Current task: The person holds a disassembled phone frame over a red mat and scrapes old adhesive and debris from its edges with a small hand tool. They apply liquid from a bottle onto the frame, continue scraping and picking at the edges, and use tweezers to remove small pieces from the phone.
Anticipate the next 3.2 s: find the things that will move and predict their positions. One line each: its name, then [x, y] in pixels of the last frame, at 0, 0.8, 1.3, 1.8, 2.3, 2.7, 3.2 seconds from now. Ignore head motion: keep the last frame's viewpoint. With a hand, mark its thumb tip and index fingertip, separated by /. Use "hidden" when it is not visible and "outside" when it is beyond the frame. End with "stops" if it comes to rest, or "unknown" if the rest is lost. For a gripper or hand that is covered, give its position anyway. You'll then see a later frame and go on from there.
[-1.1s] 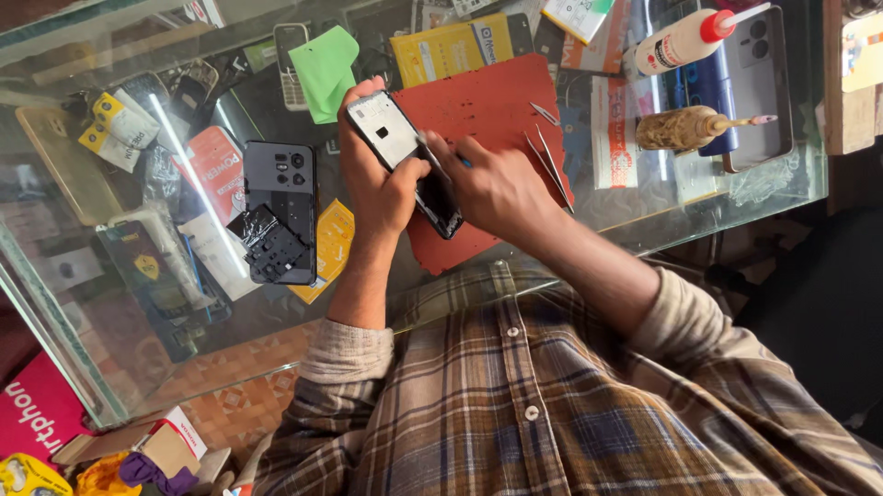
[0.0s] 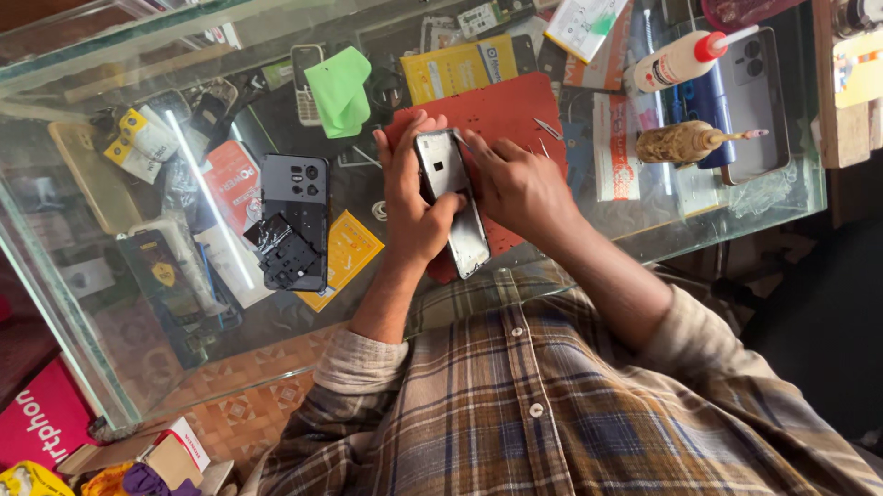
disassembled phone frame: [453, 203] [451, 203] [451, 204] [451, 203] [451, 203] [466, 218] [473, 230]
small metal scraping blade: [459, 139] [507, 255] [497, 257] [505, 245] [560, 190] [576, 138] hidden
metal tweezers: [555, 181] [555, 181] [555, 181] [555, 181] [555, 181] [556, 179] [529, 165]
left hand: [453, 193]/[432, 121] [456, 192]/[431, 122] [455, 193]/[428, 122] [453, 192]/[429, 125] [457, 193]/[428, 121] [471, 219]/[457, 139] [477, 227]/[477, 151]
right hand: [484, 175]/[469, 139] [542, 272]/[511, 237] [529, 277]/[497, 239] [537, 276]/[508, 244] [579, 232]/[581, 211] [550, 175]/[560, 158] [499, 161]/[512, 156]

